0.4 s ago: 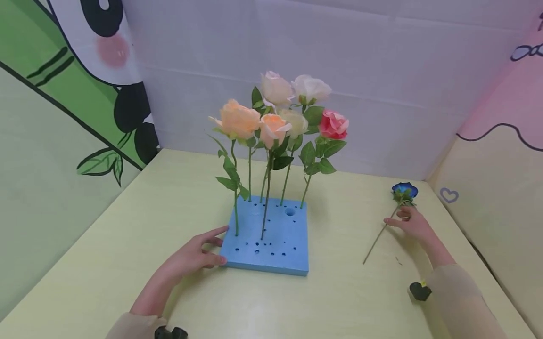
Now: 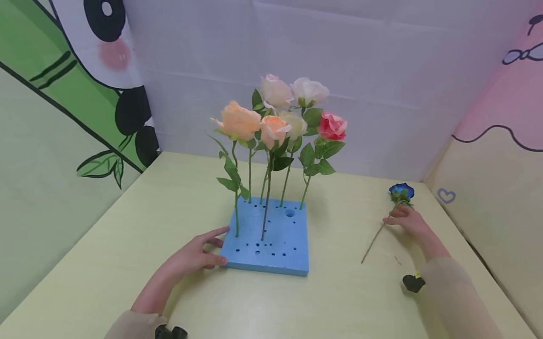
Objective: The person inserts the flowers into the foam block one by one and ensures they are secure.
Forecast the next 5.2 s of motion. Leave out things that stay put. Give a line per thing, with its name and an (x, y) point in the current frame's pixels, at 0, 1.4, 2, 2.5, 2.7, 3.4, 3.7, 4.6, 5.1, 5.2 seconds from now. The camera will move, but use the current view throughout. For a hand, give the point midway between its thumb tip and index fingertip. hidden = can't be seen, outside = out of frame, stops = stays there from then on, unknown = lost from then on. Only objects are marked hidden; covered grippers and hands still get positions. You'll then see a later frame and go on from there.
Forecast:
blue artificial rose: (395, 206) (380, 205) (382, 204) (378, 192) (373, 184) (359, 165) (352, 162) (331, 163) stops
right hand: (382, 211) (368, 217) (369, 217) (362, 209) (355, 203) (332, 195) (323, 190) (305, 188) stops

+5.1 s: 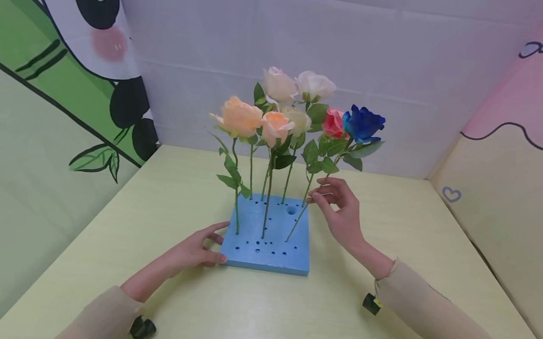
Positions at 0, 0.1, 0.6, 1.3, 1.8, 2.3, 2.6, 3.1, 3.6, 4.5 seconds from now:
blue artificial rose: (335, 163) (334, 163) (321, 163) (313, 160) (307, 159) (306, 160) (305, 161) (303, 168) (304, 168) (312, 174)
right hand: (308, 188) (307, 189) (299, 188) (290, 190) (287, 191) (286, 192) (284, 193) (283, 200) stops

